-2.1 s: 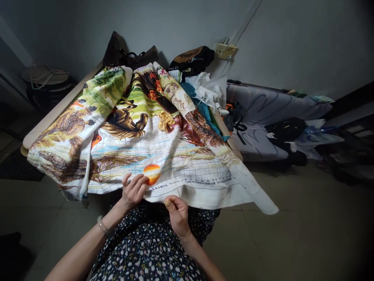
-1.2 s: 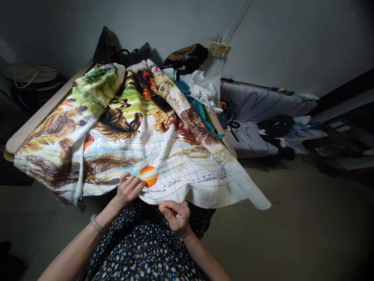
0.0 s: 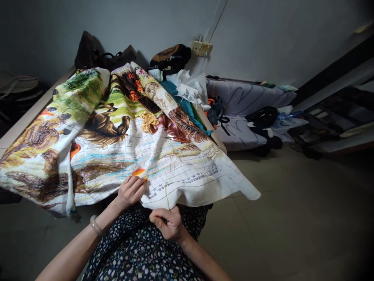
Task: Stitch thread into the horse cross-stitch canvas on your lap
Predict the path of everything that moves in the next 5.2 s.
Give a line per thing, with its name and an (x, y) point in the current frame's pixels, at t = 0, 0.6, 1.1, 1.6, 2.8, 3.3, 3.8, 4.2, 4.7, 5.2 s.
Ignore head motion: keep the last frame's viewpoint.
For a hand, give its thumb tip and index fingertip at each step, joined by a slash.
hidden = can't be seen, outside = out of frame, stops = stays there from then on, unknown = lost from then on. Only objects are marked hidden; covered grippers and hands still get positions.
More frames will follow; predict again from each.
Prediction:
needle with pale yellow thread: (167, 200) (168, 204) (167, 205) (167, 203) (163, 194) (181, 197) (217, 164) (234, 148) (283, 161) (241, 196)
left hand: (145, 185)/(147, 186) (131, 190)/(134, 189) (132, 188)/(135, 185) (132, 188)/(135, 185) (127, 193)/(135, 187) (137, 184)/(141, 181) (139, 183)/(145, 183) (147, 187)/(149, 188) (147, 181)/(150, 181) (151, 184)/(153, 184)
right hand: (153, 217)/(150, 220) (154, 219)/(150, 223) (153, 221)/(150, 225) (154, 218)/(149, 222) (149, 209)/(149, 213) (189, 200)/(188, 208) unknown

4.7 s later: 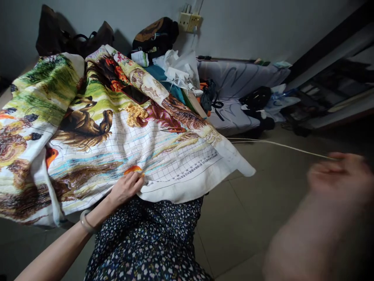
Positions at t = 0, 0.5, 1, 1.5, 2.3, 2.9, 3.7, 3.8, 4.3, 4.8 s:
needle with pale yellow thread: (280, 145) (238, 188) (172, 169) (163, 167) stops
left hand: (140, 180)/(143, 180) (144, 183)/(147, 183) (143, 168)/(141, 166) (142, 166)/(146, 163) (141, 168)/(146, 163) (141, 167)/(145, 163) (142, 168)/(146, 162) (144, 168)/(148, 160) (144, 171)/(144, 165) (143, 170)/(142, 165)
right hand: (338, 157)/(330, 154) (221, 208)/(221, 212) (156, 177)/(151, 177) (148, 174)/(145, 174) (146, 174)/(143, 175) stops

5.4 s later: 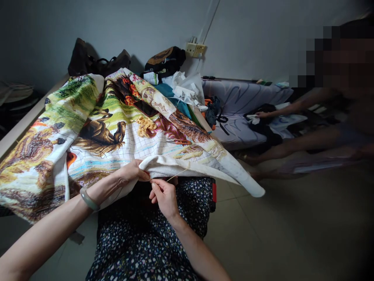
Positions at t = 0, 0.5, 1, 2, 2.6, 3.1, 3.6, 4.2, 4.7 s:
needle with pale yellow thread: (169, 180) (169, 179) (169, 179) (169, 179) (169, 178) (169, 179) (169, 180) (169, 179) (158, 177)
right hand: (152, 182)/(147, 182) (152, 182)/(147, 181) (153, 181)/(148, 182) (153, 181)/(148, 181) (153, 182)/(148, 180) (152, 180)/(148, 182) (152, 179)/(148, 182) (152, 178)/(150, 183) (152, 177)/(150, 175)

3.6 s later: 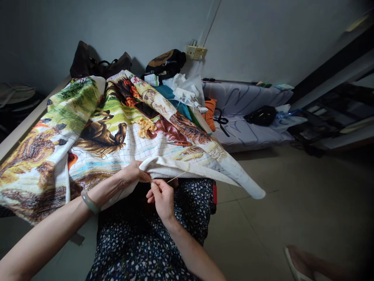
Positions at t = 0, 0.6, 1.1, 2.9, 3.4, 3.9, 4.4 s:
needle with pale yellow thread: (169, 181) (169, 180) (159, 178) hidden (158, 181) (155, 181) (153, 181)
right hand: (152, 180)/(149, 183) (153, 179)/(150, 184) (153, 178)/(151, 176) unknown

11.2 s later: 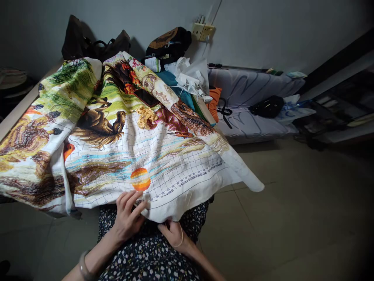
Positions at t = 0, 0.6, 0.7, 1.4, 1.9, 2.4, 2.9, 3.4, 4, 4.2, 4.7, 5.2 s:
needle with pale yellow thread: (181, 236) (168, 186) (163, 180) (157, 180) (153, 181) (152, 180) (151, 180) (149, 182) (149, 181) (149, 181) (150, 179) (149, 173)
left hand: (142, 208)/(145, 204) (146, 178)/(145, 172) (146, 178)/(145, 173) (146, 176)/(145, 172) (147, 176)/(147, 175) (147, 177)/(146, 176) (148, 177)/(146, 177) (148, 176)/(146, 177) (148, 176)/(146, 176) (148, 176)/(146, 175) (151, 177)/(148, 174) (150, 178)/(147, 174)
right hand: (160, 226)/(156, 216) (170, 185)/(166, 187) (166, 183)/(161, 183) unknown

